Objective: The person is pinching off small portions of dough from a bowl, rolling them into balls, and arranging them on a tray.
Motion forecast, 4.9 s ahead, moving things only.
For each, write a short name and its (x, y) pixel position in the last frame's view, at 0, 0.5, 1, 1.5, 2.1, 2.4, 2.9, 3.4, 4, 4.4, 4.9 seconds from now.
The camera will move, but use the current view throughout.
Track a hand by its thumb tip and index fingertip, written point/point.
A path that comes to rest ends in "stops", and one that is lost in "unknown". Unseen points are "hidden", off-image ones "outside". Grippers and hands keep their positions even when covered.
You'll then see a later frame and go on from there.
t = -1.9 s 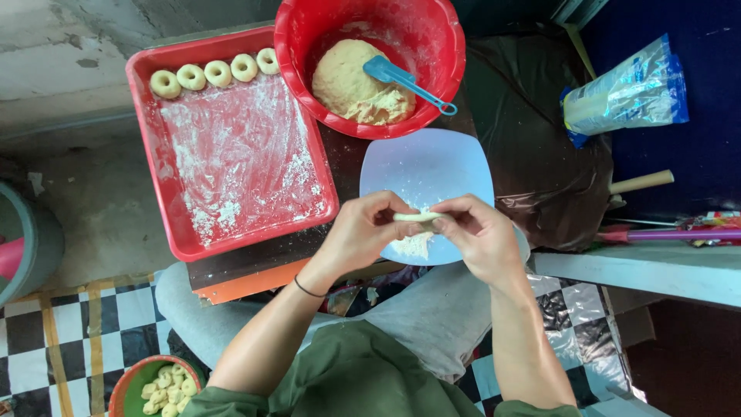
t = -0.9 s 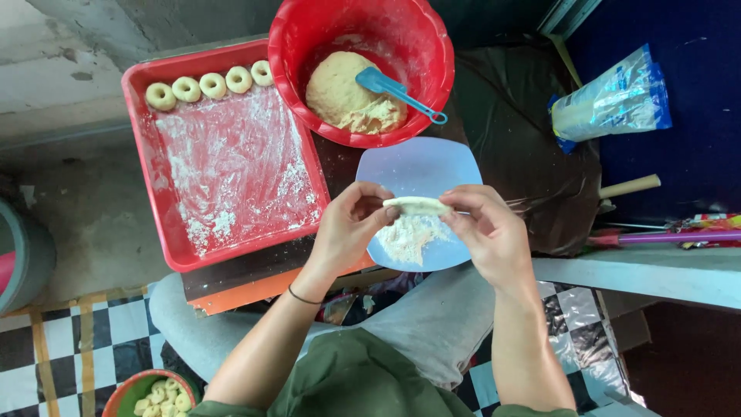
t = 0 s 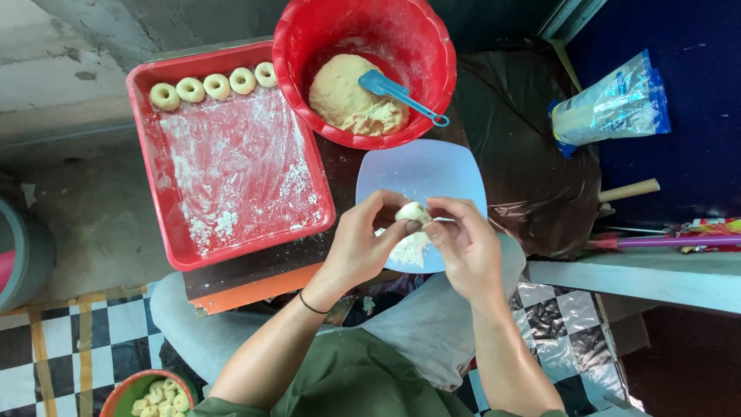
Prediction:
small piece of pale dough: (412, 214) (425, 219) (419, 214) (423, 214) (420, 217) (421, 214) hidden hidden hidden (440, 184) (432, 180)
left hand: (415, 224)/(410, 204) (417, 232)/(409, 215) (417, 226)/(412, 201) (424, 229)/(412, 198) (411, 220)/(409, 211) (415, 222)/(411, 202) (399, 191)/(405, 193) (368, 185)/(421, 174) (369, 242)/(361, 232) stops
right hand: (422, 222)/(427, 203) (437, 217)/(439, 208) (429, 229)/(437, 203) (437, 219)/(444, 201) (433, 227)/(435, 212) (435, 222)/(441, 213) (393, 239)/(390, 236) (348, 285)/(359, 217) (424, 188)/(437, 157) (442, 178)/(447, 186) (436, 179)/(444, 189)

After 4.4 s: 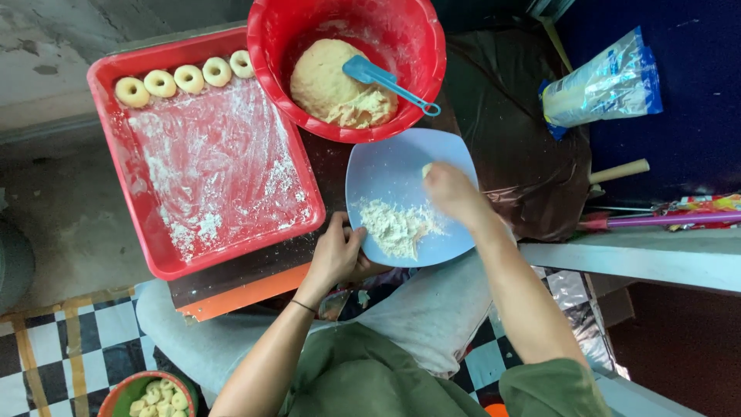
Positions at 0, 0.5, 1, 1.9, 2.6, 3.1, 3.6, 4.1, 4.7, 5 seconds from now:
small piece of pale dough: (428, 170) (420, 167) (424, 170) (424, 170) (422, 170) (423, 171) (421, 172) (425, 167) (434, 168) (453, 142)
right hand: (430, 165)/(435, 172) (424, 166)/(432, 175) (431, 165)/(434, 172) (436, 150)/(434, 162) (429, 170)/(427, 174) (424, 175)/(427, 165) (439, 198)/(424, 173) (429, 165)/(430, 161) (432, 177)/(440, 159) (453, 150)/(450, 140)

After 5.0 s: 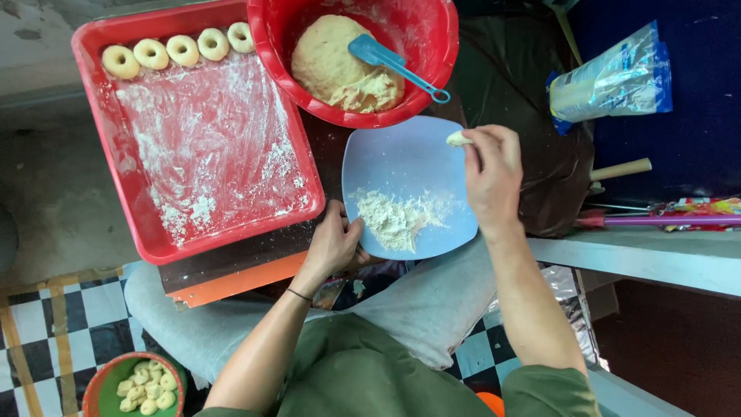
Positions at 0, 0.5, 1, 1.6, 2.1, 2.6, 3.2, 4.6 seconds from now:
small piece of pale dough: (459, 139) (427, 163) (423, 176) (419, 169) (442, 145) (423, 163) (426, 155) (426, 149)
right hand: (458, 147)/(456, 136) (432, 165)/(434, 158) (422, 183)/(422, 169) (427, 166)/(435, 138) (430, 149)/(441, 141) (424, 165)/(432, 151) (421, 163)/(425, 155) (421, 159)/(430, 142)

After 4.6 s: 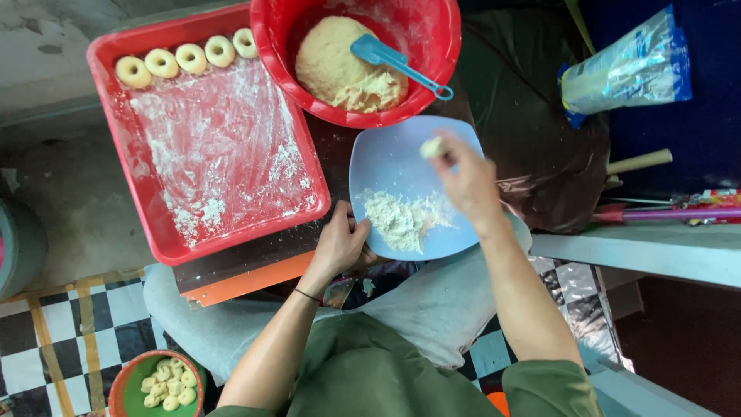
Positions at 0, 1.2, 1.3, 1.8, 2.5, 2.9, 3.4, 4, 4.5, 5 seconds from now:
small piece of pale dough: (432, 148) (429, 158) (424, 160) (447, 137) (438, 149) (429, 157) (458, 141) (429, 162) (423, 158) (410, 167)
right hand: (427, 158)/(435, 141) (428, 162)/(431, 138) (427, 159)/(440, 138) (442, 148)/(447, 130) (457, 149)/(452, 129) (421, 164)/(423, 145) (451, 147)/(459, 134) (428, 168)/(429, 158) (427, 170)/(419, 155) (413, 168)/(412, 157)

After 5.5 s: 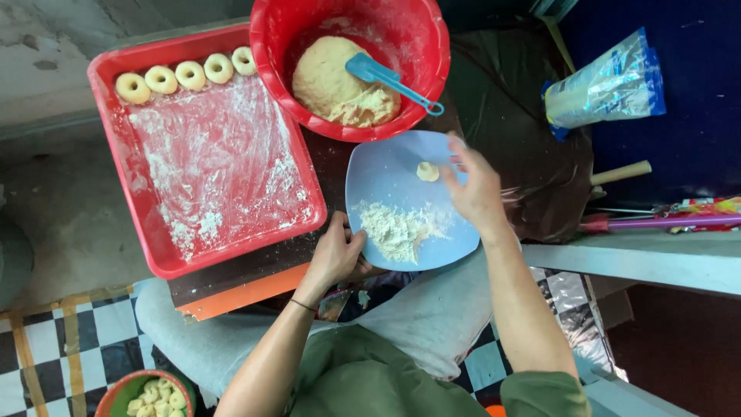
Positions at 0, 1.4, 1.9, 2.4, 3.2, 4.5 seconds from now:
small piece of pale dough: (428, 171) (440, 146) (424, 170) (413, 173) (418, 172) (410, 171)
right hand: (445, 171)/(450, 143) (438, 161)/(426, 155) (424, 169)/(433, 154) (421, 176)/(412, 164) (432, 173)/(422, 162) (414, 174)/(418, 167)

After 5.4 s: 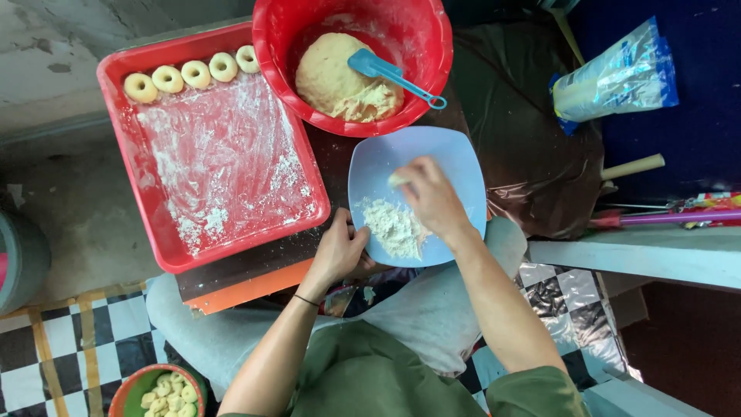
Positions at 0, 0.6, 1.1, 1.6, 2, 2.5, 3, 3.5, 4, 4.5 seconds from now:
small piece of pale dough: (397, 180) (430, 170) (449, 137) (414, 163) (436, 148) (412, 166) (422, 171) (394, 168) (423, 168) (446, 137)
right hand: (403, 183)/(403, 172) (452, 157)/(456, 151) (447, 147)/(445, 141) (414, 170)/(418, 166) (436, 161)/(435, 154) (410, 177)/(416, 164) (432, 174)/(427, 161) (405, 172)/(401, 160) (443, 151)/(453, 136) (441, 148)/(449, 136)

